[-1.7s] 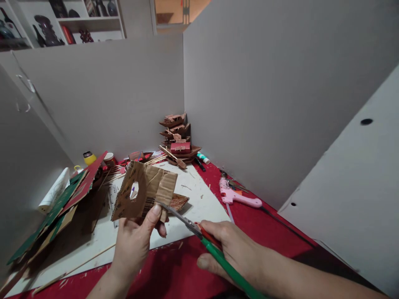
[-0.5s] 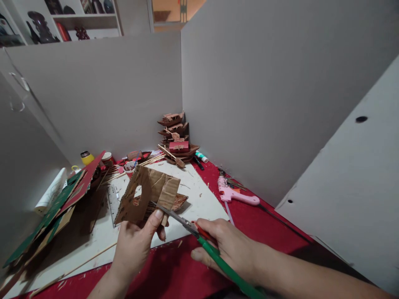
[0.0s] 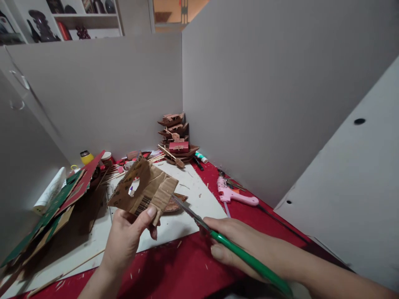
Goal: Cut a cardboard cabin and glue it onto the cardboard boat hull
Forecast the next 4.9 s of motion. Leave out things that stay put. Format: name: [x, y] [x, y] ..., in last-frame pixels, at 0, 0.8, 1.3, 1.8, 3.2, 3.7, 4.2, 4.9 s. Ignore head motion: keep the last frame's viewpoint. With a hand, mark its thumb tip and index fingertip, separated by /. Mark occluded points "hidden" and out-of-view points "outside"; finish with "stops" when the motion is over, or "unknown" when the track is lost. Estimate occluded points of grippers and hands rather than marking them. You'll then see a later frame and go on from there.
green and orange scissors: [206, 228] [202, 229] [201, 229] [202, 234] [204, 241] hidden hidden hidden
brown cardboard cabin piece: [144, 189] [153, 194] [155, 193] [157, 194] [172, 197] [175, 202] [179, 206] [179, 195]
left hand: [156, 206]/[157, 221] [162, 212]/[161, 216] [159, 208]/[158, 218] [159, 208]/[153, 230] [153, 209]/[157, 196] [154, 211]/[162, 199] [162, 210]/[176, 202] [164, 197]/[178, 194]
right hand: [208, 249]/[209, 246] [205, 253]/[206, 247] [205, 254]/[211, 253] [207, 254]/[212, 263] [214, 257]/[220, 278] unknown

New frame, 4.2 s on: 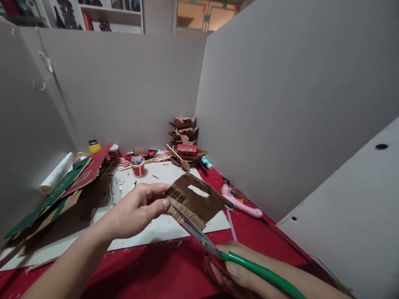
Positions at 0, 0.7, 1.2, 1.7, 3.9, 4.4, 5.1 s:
green and orange scissors: hidden hidden hidden hidden [201, 218] [192, 233] [195, 241]
brown cardboard cabin piece: [195, 201] [193, 191] [192, 188] [194, 187] hidden [150, 211] [135, 219]
left hand: [177, 202]/[191, 198] [178, 191]/[192, 190] [179, 185]/[192, 184] [182, 181]/[178, 194] unknown

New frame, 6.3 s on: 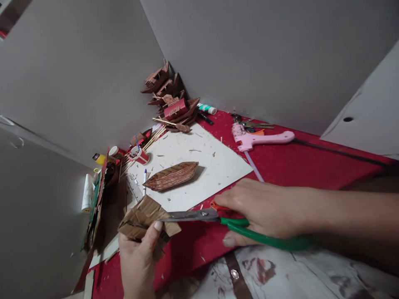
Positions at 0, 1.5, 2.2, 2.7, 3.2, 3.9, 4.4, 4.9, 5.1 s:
green and orange scissors: [213, 216] [210, 217] [213, 224] [219, 201] [189, 149] [190, 143] stops
brown cardboard cabin piece: [147, 221] [146, 225] [147, 229] [135, 228] [130, 204] [149, 183] [163, 175] [169, 182] [168, 173]
left hand: [160, 220]/[144, 201] [155, 221]/[139, 212] [156, 229]/[137, 218] [137, 235]/[130, 218] [139, 208]/[128, 197] [150, 188]/[148, 175] [152, 190]/[138, 171] [155, 191]/[156, 191] [156, 181]/[157, 182]
right hand: [224, 242]/[233, 221] [215, 239]/[223, 220] [218, 251]/[232, 231] [220, 228]/[240, 214] [196, 150]/[204, 150] [157, 174]/[162, 178] [178, 156]/[159, 155] [175, 162]/[164, 163] [180, 160]/[167, 163]

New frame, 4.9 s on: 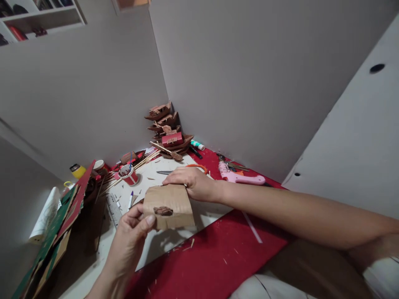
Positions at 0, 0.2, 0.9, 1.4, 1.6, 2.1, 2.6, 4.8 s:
brown cardboard cabin piece: [168, 207] [164, 197] [163, 202] [162, 202] [162, 202] [161, 203] [164, 204] [184, 220]
brown cardboard boat hull: [163, 208] [163, 208] [164, 206] [162, 205] [162, 205] [162, 207] [163, 208] [164, 220]
left hand: [155, 216]/[155, 215] [154, 204]/[153, 205] [154, 212]/[155, 212] [155, 210]/[156, 209] [155, 212]/[155, 212] [160, 215]/[153, 214] [166, 218]/[161, 216] unknown
right hand: [173, 186]/[162, 186] [175, 186]/[162, 186] [172, 192]/[164, 194] [174, 192]/[165, 195] [174, 191]/[163, 193] [175, 190]/[171, 194] [176, 191]/[172, 196] [186, 202]/[194, 208]

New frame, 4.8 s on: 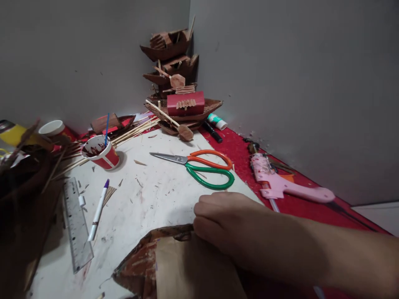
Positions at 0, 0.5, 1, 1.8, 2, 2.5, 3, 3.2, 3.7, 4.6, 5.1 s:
brown cardboard cabin piece: [195, 270] [196, 266] [192, 271] [195, 273] [186, 266] [157, 254] [161, 262] [167, 264] [147, 225] stops
brown cardboard boat hull: [153, 264] [153, 255] [169, 230] [173, 228] [227, 259] [170, 254] [177, 250] [184, 252] [165, 290] outside outside
pink hot glue gun: [281, 184] [281, 184] [281, 184] [281, 184] [281, 184] [281, 184] [278, 178] [355, 182] outside [212, 277] [227, 267]
right hand: [200, 228]/[215, 243] [203, 223]/[217, 240] [205, 232]/[195, 236] [205, 224]/[200, 231] [206, 227]/[198, 229] [283, 161]/[267, 159] [302, 193]/[283, 185] [355, 194]/[314, 176] unknown

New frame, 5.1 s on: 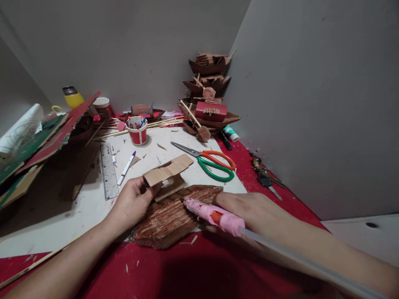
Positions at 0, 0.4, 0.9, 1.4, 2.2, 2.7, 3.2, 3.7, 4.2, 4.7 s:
brown cardboard cabin piece: [168, 174] [171, 187] [195, 230] [185, 204] [194, 224] [187, 222] [189, 216] [182, 217] [177, 211] [180, 211]
brown cardboard boat hull: [173, 219] [179, 217] [203, 195] [174, 238] [175, 202] [171, 197] [172, 194] [171, 194] [181, 218] [176, 218]
pink hot glue gun: [216, 217] [268, 206] [264, 189] [262, 185] [258, 177] stops
left hand: [169, 185]/[172, 183] [165, 196]/[164, 191] [170, 212]/[179, 208] [184, 206]/[175, 192] [172, 206]/[174, 209] [157, 209]/[165, 210] [158, 212]/[165, 214] [157, 203]/[168, 202] [158, 201]/[165, 206] [157, 201]/[161, 207]
right hand: [210, 219]/[218, 220] [250, 209]/[246, 208] [263, 200]/[267, 190] [200, 189]/[191, 185] [193, 196]/[191, 195] [187, 190]/[187, 194] [186, 188]/[187, 195] [187, 192]/[189, 198] [197, 186]/[184, 180] [207, 225]/[205, 222]

